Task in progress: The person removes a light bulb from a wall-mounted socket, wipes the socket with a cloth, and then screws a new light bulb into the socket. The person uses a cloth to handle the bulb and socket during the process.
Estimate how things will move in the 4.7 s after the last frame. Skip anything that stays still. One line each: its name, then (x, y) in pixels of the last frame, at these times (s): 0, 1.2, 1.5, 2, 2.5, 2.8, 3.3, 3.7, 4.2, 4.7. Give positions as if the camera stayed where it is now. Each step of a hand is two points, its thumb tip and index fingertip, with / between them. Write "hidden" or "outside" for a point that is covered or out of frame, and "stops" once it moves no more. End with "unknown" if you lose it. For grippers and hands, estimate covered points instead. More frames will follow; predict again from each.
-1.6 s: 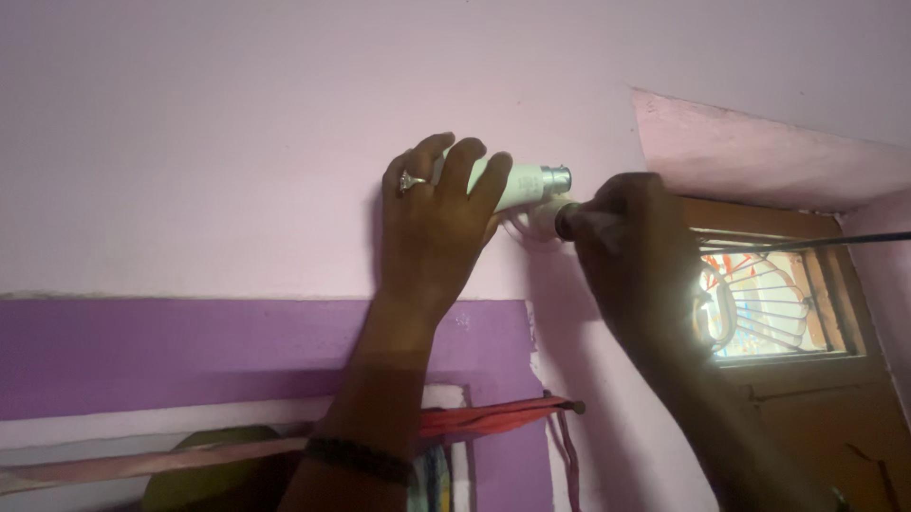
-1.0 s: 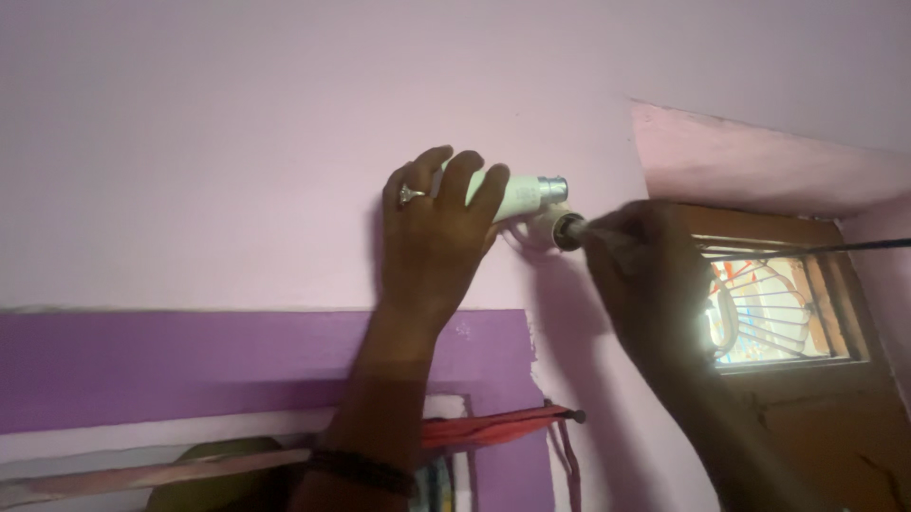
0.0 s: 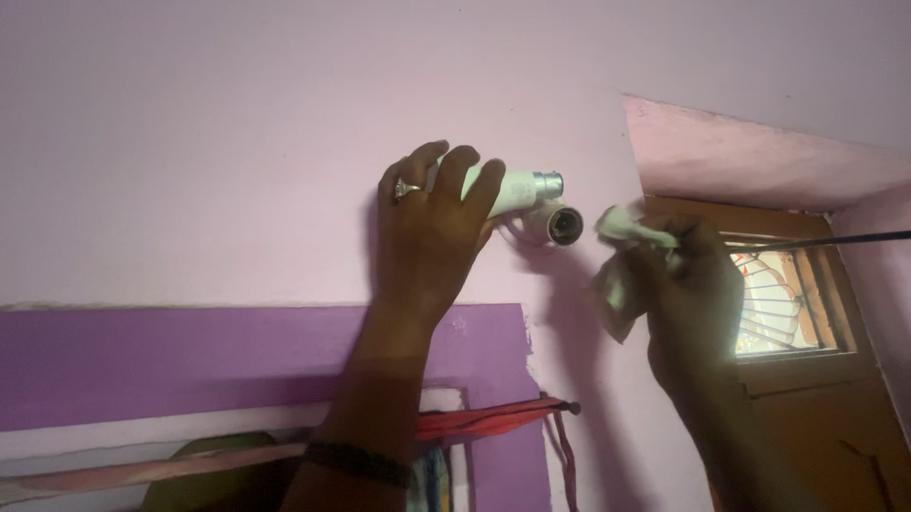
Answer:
white LED light bulb: (485, 191) (484, 192) (484, 193) (484, 191) (490, 188) (490, 185) (490, 185) (488, 186) (498, 180) (545, 308)
small white cloth: (631, 256) (575, 250) (598, 261) (619, 238) (606, 243) (604, 233) (592, 179) (630, 164) (577, 228) (610, 220)
left hand: (496, 220)/(497, 163) (493, 218)/(496, 164) (495, 220)/(493, 166) (492, 222)/(495, 165) (501, 218)/(500, 162) (499, 213)/(500, 158) (497, 218)/(501, 158) (498, 215)/(507, 157) (534, 198)/(493, 139) (546, 261)/(542, 260)
right hand: (629, 233)/(640, 214) (558, 250)/(576, 228) (576, 255)/(598, 244) (599, 233)/(619, 223) (589, 237)/(601, 232) (582, 238)/(592, 228) (578, 190)/(570, 173) (621, 169)/(630, 144) (560, 230)/(564, 202) (549, 200)/(563, 168)

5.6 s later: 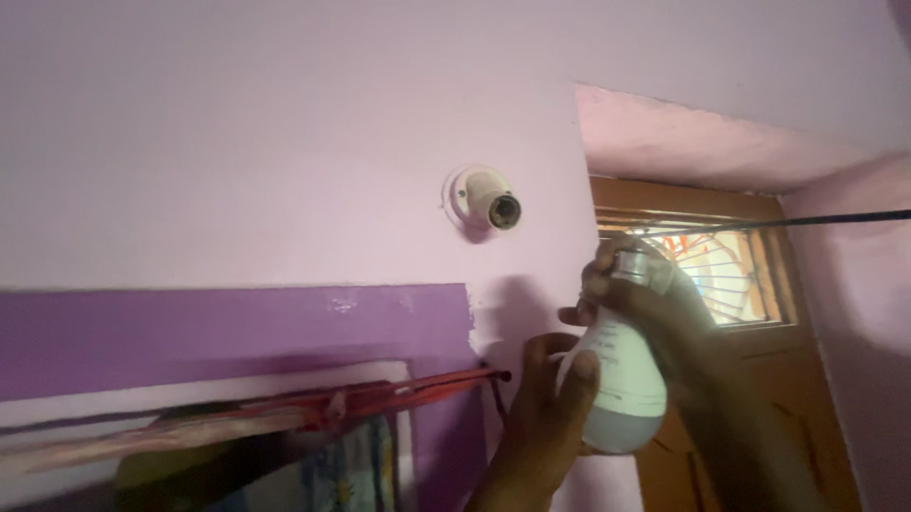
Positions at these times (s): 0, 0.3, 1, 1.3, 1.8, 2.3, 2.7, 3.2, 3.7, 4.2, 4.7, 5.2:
white LED light bulb: (621, 363) (591, 353) (600, 364) (575, 352) (587, 351) (588, 354) (535, 305) (603, 388) (563, 377) (586, 403) (566, 366) (615, 344)
small white cloth: (659, 273) (644, 294) (648, 297) (623, 320) (644, 237) (643, 259) (589, 313) (589, 305) (590, 300) (640, 309) (623, 281) (687, 261)
left hand: (588, 356)/(579, 345) (615, 383)/(578, 338) (613, 395)/(580, 354) (590, 377)/(561, 339) (633, 407)/(563, 338) (589, 385)/(530, 331) (548, 332)/(526, 303) (583, 384)/(599, 363) (564, 385)/(537, 357) (541, 386)/(582, 362) (613, 401)/(554, 360) (595, 356)/(597, 346)
right hand: (588, 280)/(592, 262) (585, 299)/(596, 274) (590, 298)/(600, 275) (570, 336)/(590, 289) (593, 225)/(591, 224) (566, 267)/(564, 229) (590, 332)/(601, 243) (650, 207)/(594, 209) (594, 228)/(576, 220) (584, 324)/(557, 271) (560, 289)/(568, 221) (629, 144)/(611, 214)

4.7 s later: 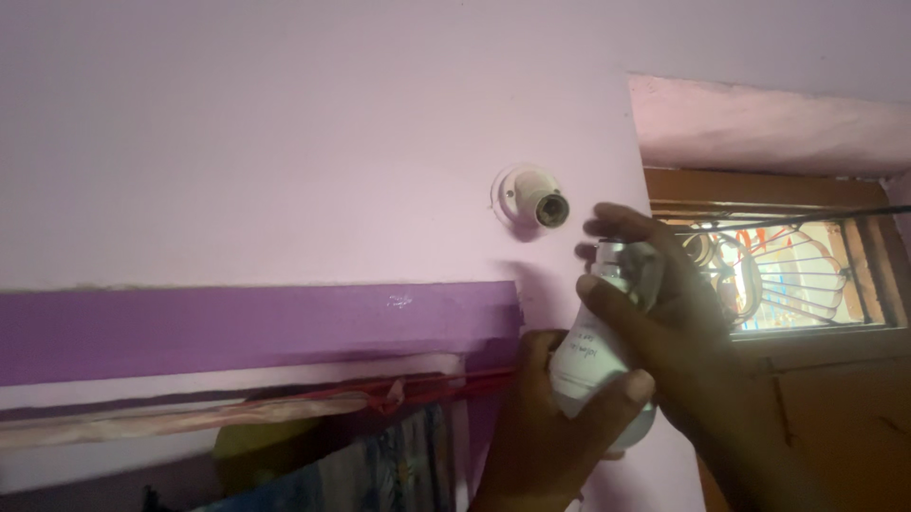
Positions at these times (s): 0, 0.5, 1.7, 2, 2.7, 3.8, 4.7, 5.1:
white LED light bulb: (598, 353) (640, 331) (543, 178) (608, 214) (595, 244) (593, 221) (564, 195) (597, 200)
small white cloth: (646, 273) (710, 254) (674, 158) (663, 132) (682, 113) (625, 139) (604, 193) (654, 171)
left hand: (637, 382)/(590, 348) (614, 339)/(628, 335) (540, 149)/(528, 143) (564, 187)/(576, 198) (596, 242)/(569, 211) (576, 217)/(575, 230) (562, 188)/(580, 196) (569, 197)/(568, 193)
right hand: (586, 281)/(595, 220) (650, 148)/(637, 212) (592, 163)/(573, 131) (591, 141)/(588, 103) (616, 95)/(615, 106) (637, 152)/(607, 140) (619, 225)/(630, 160) (708, 211)/(664, 192)

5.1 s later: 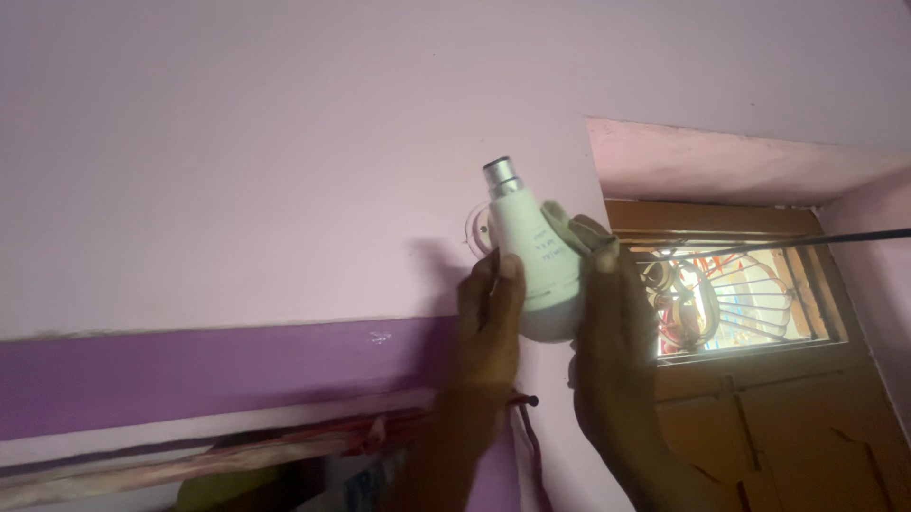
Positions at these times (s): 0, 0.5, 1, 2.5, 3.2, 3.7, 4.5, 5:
white LED light bulb: (532, 256) (505, 296) (493, 301) (473, 301) stops
small white cloth: (576, 232) (563, 262) (561, 347) (544, 232) (555, 251) (563, 259) (525, 217) (521, 222)
left hand: (505, 257)/(509, 248) (515, 278)/(517, 248) (459, 283)/(502, 271) (494, 269)/(494, 278) (492, 277)/(494, 288) (493, 280)/(493, 287) (494, 284)/(496, 291) (495, 288)/(497, 294)
right hand: (620, 268)/(588, 248) (597, 267)/(558, 256) (591, 322)/(561, 285) (530, 227)/(540, 217) (526, 250)/(542, 252) (537, 255)/(549, 252) (519, 213)/(520, 206) (510, 202)/(490, 202)

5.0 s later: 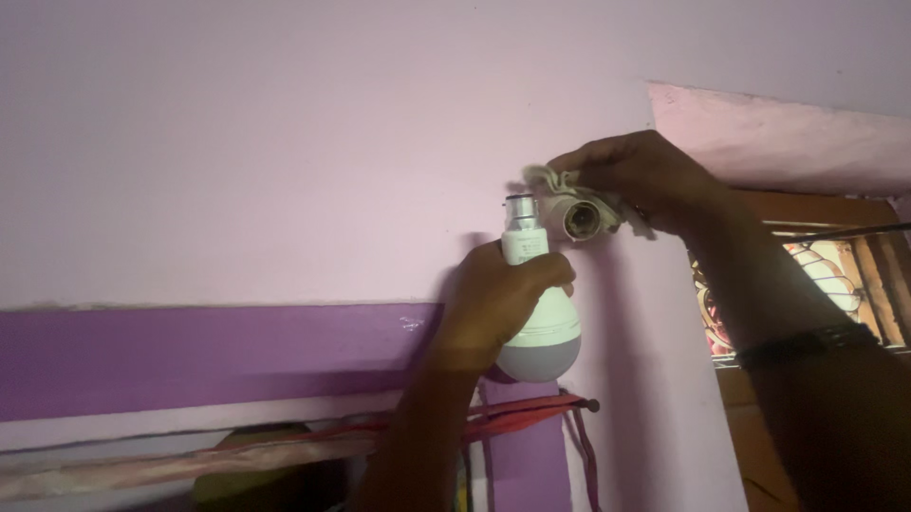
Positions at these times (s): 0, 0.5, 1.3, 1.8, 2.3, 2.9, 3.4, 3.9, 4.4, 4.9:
white LED light bulb: (535, 296) (537, 295) (537, 298) (532, 292) (504, 301) (507, 320) (513, 317) (512, 316) (516, 317) (519, 327)
small white cloth: (591, 196) (577, 258) (604, 208) (533, 175) (592, 185) (573, 264) (588, 154) (558, 170) (596, 219) (634, 269)
left hand: (562, 273)/(561, 281) (564, 268)/(566, 278) (569, 278)/(565, 291) (565, 275)/(564, 285) (531, 269)/(535, 276) (541, 299)/(551, 318) (548, 302)/(554, 315) (544, 302)/(549, 315) (548, 301)/(551, 312) (553, 312)/(548, 326)
right hand: (579, 172)/(553, 173) (575, 278)/(579, 262) (617, 190)/(614, 180) (526, 173)/(513, 168) (534, 255)/(512, 219) (593, 273)/(583, 252) (603, 150)/(603, 134) (589, 186)/(576, 173) (544, 316)/(544, 289) (641, 261)/(635, 252)

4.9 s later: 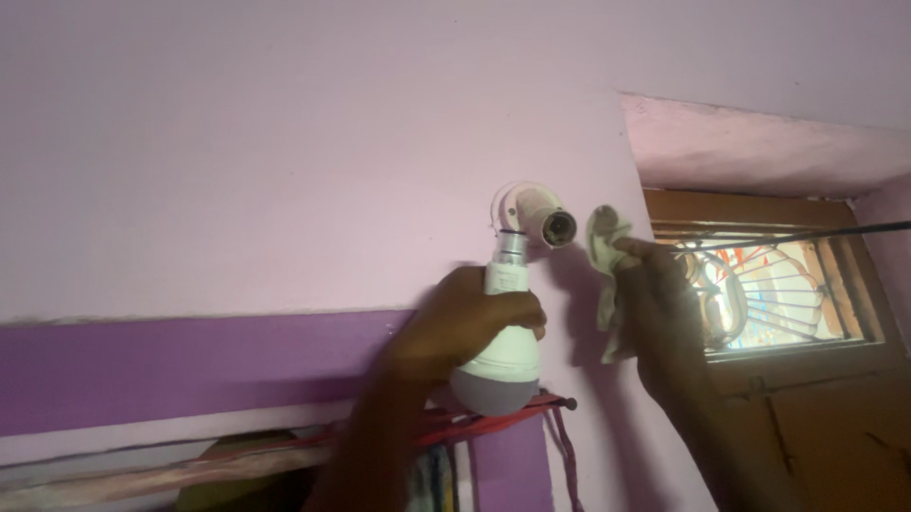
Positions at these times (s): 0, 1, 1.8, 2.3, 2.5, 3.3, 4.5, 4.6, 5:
small white cloth: (611, 270) (613, 283) (596, 248) (577, 219) (578, 219) hidden (580, 217) (594, 228) (593, 261)
left hand: (535, 315)/(531, 328) (536, 317)/(529, 325) (529, 308)/(524, 315) (525, 309)/(520, 315) stops
right hand: (618, 263)/(612, 254) (586, 223)/(581, 215) (565, 208)/(567, 208) (563, 208)/(558, 198) (568, 212)/(561, 203) (543, 216)/(543, 221) (551, 217)/(566, 208) (556, 217)/(570, 214) (552, 220)/(564, 223)

